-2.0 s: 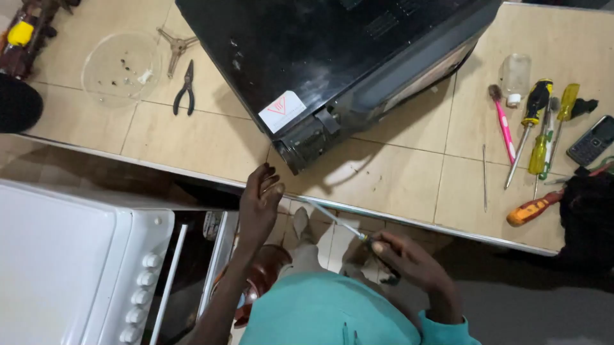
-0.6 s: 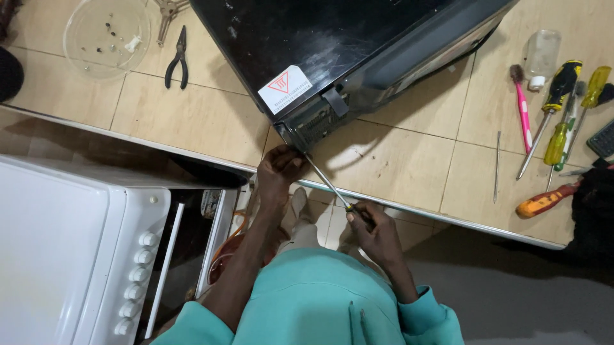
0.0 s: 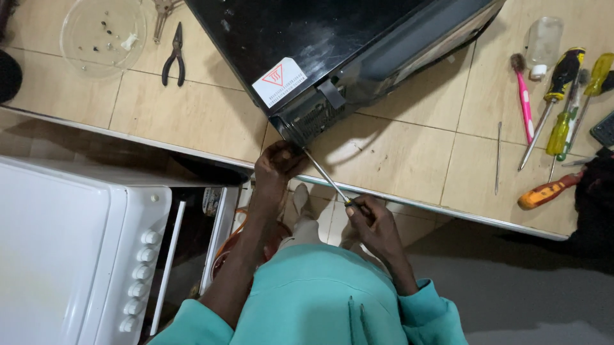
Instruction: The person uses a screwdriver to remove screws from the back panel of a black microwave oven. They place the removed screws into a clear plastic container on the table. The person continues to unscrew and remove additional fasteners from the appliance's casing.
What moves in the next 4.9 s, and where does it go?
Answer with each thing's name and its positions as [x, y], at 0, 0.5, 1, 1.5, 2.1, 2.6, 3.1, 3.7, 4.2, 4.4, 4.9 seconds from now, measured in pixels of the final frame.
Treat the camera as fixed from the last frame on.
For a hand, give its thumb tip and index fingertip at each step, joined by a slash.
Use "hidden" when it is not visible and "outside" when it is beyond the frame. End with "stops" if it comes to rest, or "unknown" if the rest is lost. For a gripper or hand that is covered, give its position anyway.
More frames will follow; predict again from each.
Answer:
left hand: [297, 154]/[287, 144] [292, 150]/[287, 139] [292, 149]/[291, 142] [293, 149]/[293, 142] [207, 51]/[232, 34] [236, 46]/[247, 32] [235, 53]/[235, 38] [266, 150]/[269, 162] [347, 201]/[344, 194] [348, 203]/[348, 193] [343, 198]/[341, 192]
right hand: [352, 207]/[350, 208] [350, 207]/[350, 207] [350, 208]/[352, 205] [362, 207]/[349, 210] [360, 219]/[345, 214] [345, 212]/[352, 202] [356, 210]/[338, 217] [351, 220]/[359, 206] [345, 221]/[362, 202] [349, 224]/[350, 235] [342, 227]/[338, 230]

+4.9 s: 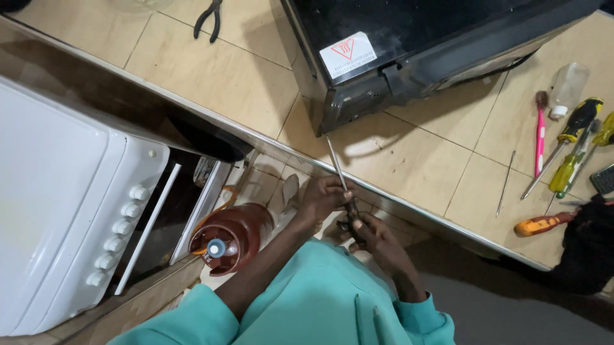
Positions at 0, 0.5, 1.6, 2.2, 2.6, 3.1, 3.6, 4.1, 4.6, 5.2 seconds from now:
long screwdriver with dark black-and-amber handle: [346, 195] [340, 193] [345, 194] [349, 191] [351, 191] [359, 191] [406, 195] [417, 196] [444, 194] [453, 185]
left hand: [354, 191]/[351, 185] [349, 191]/[350, 187] [351, 177]/[352, 171] [353, 175]/[344, 177] [349, 176]/[345, 179] [351, 175]/[354, 170] [331, 141]/[330, 140] stops
right hand: [351, 217]/[344, 220] [342, 226]/[332, 213] [336, 230]/[346, 218] [344, 223]/[361, 217] [347, 223]/[363, 220] [352, 218]/[363, 215] [401, 215]/[409, 214] [413, 217]/[420, 214] [436, 207]/[453, 207] [447, 199]/[460, 199]

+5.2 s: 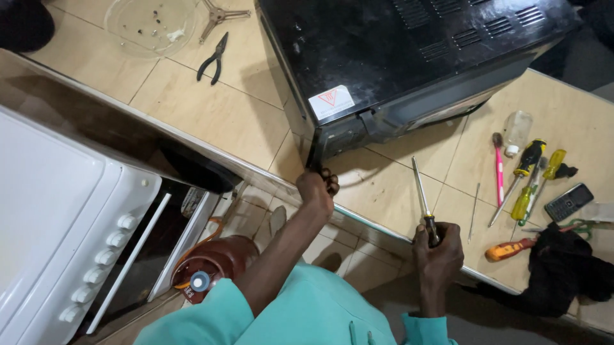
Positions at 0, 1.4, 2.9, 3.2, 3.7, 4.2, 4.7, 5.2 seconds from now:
left hand: [317, 175]/[320, 172] [316, 171]/[318, 165] [322, 169]/[325, 175] [321, 177]/[325, 176] [312, 166]/[317, 171] [311, 168]/[317, 172] [334, 178]/[343, 180] [391, 187]/[392, 177]

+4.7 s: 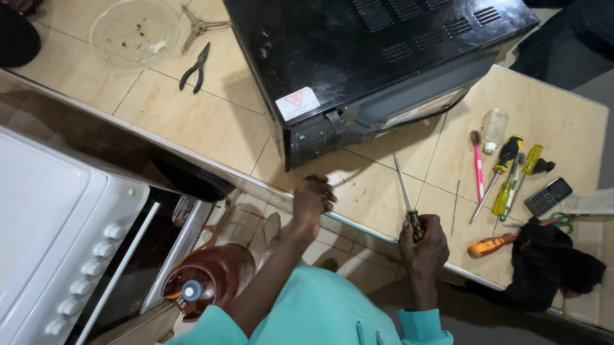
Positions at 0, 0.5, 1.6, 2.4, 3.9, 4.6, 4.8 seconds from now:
long screwdriver with dark black-and-amber handle: [411, 211] [412, 207] [415, 203] [410, 198] [415, 200] stops
left hand: [315, 180]/[324, 182] [372, 186]/[373, 177] [253, 129]/[264, 115] [278, 158]/[263, 125] [286, 158]/[269, 145] [308, 153]/[304, 117] [313, 151]/[304, 117]
right hand: [406, 224]/[418, 221] [408, 220]/[421, 218] [403, 217]/[423, 213] [409, 197]/[415, 190] [335, 198]/[338, 189] [322, 184]/[324, 176] [317, 183]/[319, 175]

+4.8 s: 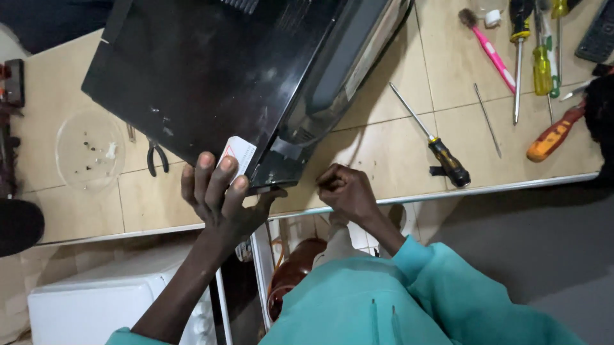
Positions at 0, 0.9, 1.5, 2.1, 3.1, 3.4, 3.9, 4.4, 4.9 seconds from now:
left hand: [285, 187]/[245, 177] [278, 188]/[247, 179] [271, 189]/[247, 178] [254, 179]/[248, 177] [257, 179]/[245, 171] [262, 181]/[248, 172] [267, 191]/[248, 172] [267, 198]/[246, 173] [261, 200]/[244, 172]
right hand: [320, 191]/[317, 182] [302, 190]/[304, 185] [306, 186]/[305, 179] [293, 198]/[301, 198] [286, 180]/[281, 195] [292, 183]/[288, 192] [295, 179]/[290, 191] [300, 179]/[295, 192] [289, 187]/[286, 211]

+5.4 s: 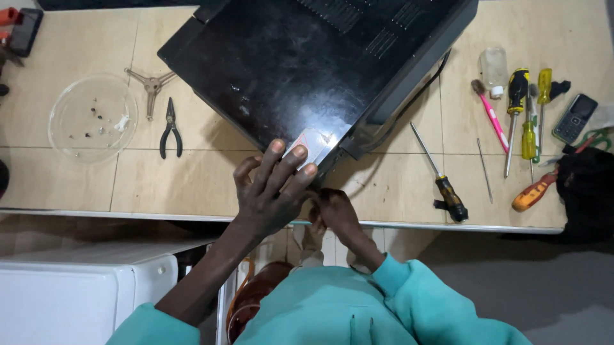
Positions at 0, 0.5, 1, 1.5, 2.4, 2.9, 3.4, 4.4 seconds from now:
long screwdriver with dark black-and-amber handle: [440, 178] [440, 178] [440, 178] [440, 178] [449, 184] [398, 233] [374, 234] [369, 236]
left hand: [320, 194]/[315, 165] [314, 194]/[314, 165] [315, 199]/[314, 167] [317, 199]/[314, 168] [307, 194]/[303, 185] [311, 199]/[312, 192] [320, 203]/[310, 189] [322, 201]/[311, 191]
right hand: [313, 190]/[304, 205] [316, 201]/[305, 213] [320, 198]/[315, 199] [317, 194]/[310, 202] [455, 201]/[461, 195] [409, 244]/[406, 232] [384, 246]/[380, 233] [381, 255]/[383, 244]

